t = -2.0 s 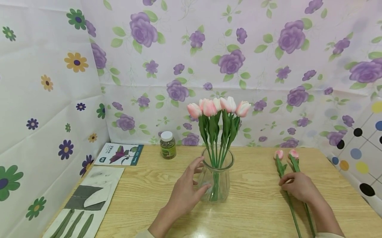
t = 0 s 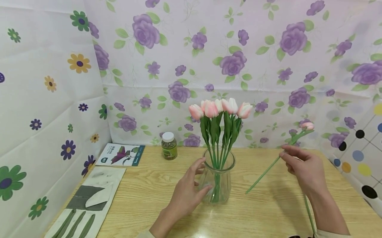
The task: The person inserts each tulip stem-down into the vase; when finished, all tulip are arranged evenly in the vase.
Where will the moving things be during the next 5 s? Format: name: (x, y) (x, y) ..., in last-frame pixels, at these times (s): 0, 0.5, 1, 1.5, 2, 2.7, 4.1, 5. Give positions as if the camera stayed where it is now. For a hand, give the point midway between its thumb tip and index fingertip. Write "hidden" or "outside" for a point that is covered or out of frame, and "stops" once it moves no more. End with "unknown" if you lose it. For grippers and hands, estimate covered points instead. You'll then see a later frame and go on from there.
pink tulip with green stem: (281, 157) (281, 150) (280, 145) (279, 137) (272, 126) (228, 142) (226, 149) (226, 149)
right hand: (275, 149) (275, 144) (274, 139) (273, 133) (259, 129) (222, 153) (287, 156) (293, 184)

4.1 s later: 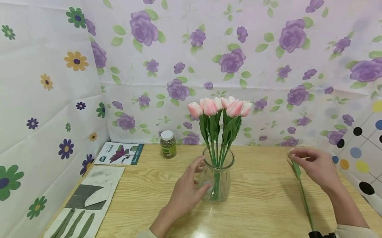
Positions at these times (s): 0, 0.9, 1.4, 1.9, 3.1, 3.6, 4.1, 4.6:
pink tulip with green stem: (301, 186) (301, 186) (302, 186) (297, 176) (284, 142) (274, 130) (255, 133) (241, 145)
right hand: (286, 154) (292, 181) (291, 183) (287, 169) (275, 136) (267, 125) (246, 133) (232, 147)

